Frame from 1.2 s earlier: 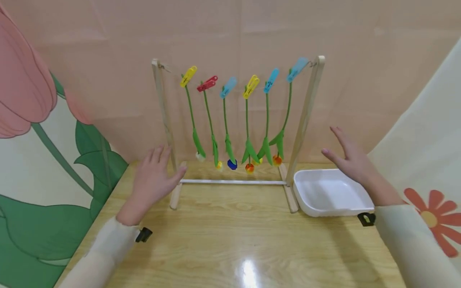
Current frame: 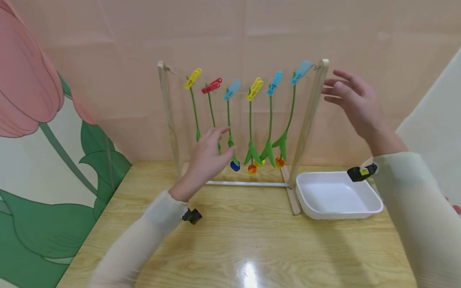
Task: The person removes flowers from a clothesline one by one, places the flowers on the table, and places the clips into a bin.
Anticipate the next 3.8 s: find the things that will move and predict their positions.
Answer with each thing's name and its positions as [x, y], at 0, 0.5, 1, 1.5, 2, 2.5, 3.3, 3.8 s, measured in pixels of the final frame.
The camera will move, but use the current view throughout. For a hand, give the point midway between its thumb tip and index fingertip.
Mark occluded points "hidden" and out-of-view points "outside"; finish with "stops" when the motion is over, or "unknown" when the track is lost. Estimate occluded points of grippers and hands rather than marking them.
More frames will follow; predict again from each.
light blue clothespin: [301, 72] [301, 72] [301, 72] [300, 73] [299, 73] [299, 74] [302, 67] [323, 46]
orange and yellow tulip: [287, 130] [287, 130] [287, 130] [287, 130] [287, 130] [293, 134] [292, 137] [281, 145]
left hand: [242, 137] [262, 131] [281, 125] [297, 117] [302, 111] [308, 111] [306, 116] [301, 122]
right hand: [343, 79] [340, 64] [328, 60] [316, 64] [312, 66] [311, 66] [317, 55] [340, 36]

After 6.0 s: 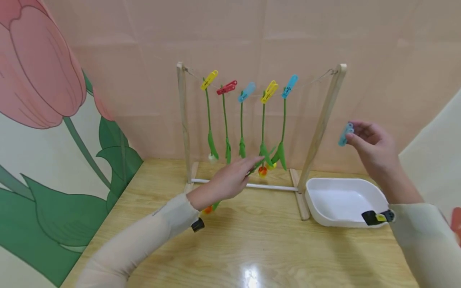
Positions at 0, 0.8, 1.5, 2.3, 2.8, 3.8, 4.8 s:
light blue clothespin: [346, 134] [341, 153] [338, 173] [337, 185] [335, 190] [327, 204] [327, 204]
orange and yellow tulip: [243, 178] [236, 183] [230, 188] [228, 199] [229, 200] [230, 205] [238, 213]
left hand: [264, 167] [260, 175] [260, 185] [266, 194] [270, 198] [273, 201] [272, 184]
right hand: [356, 132] [351, 152] [346, 172] [345, 186] [345, 191] [342, 193] [342, 159]

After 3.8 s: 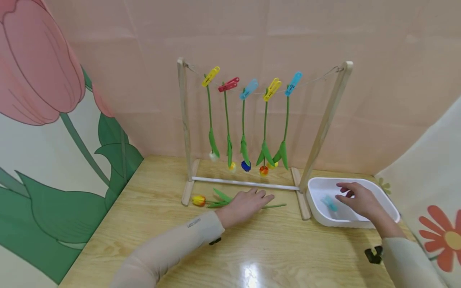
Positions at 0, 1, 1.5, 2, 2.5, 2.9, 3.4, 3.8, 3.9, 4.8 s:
orange and yellow tulip: [230, 204] [239, 212] stops
left hand: [274, 200] [274, 183] [277, 167] [282, 152] [287, 139] [293, 130] [297, 121] [297, 118] stops
right hand: [344, 192] [345, 158] [342, 138] [336, 117] [331, 97] [325, 84] [315, 75] [308, 72] [306, 72] [304, 75]

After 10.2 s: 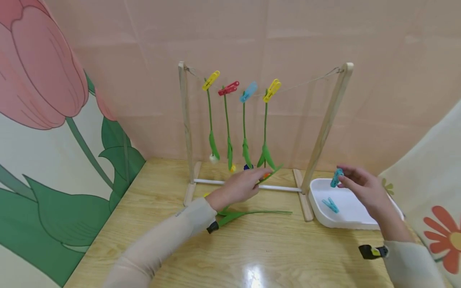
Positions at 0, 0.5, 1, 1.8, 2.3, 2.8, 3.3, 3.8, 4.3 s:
turquoise clothespin: [336, 178] [342, 185] [348, 191] [349, 196] [344, 206] stops
yellow tulip: [243, 188] [246, 192] [245, 197] [246, 198] [246, 207] stops
left hand: [274, 178] [279, 184] [283, 191] [286, 196] [286, 196] [287, 178] [280, 163] [274, 143] [273, 124]
right hand: [346, 174] [351, 181] [355, 187] [356, 194] [357, 192] [350, 169] [343, 148] [324, 121] [304, 87]

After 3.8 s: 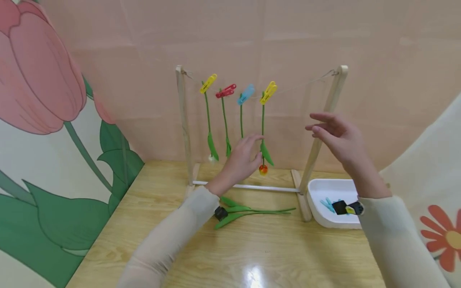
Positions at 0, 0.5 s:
left hand: [272, 145] [271, 125]
right hand: [321, 122] [300, 89]

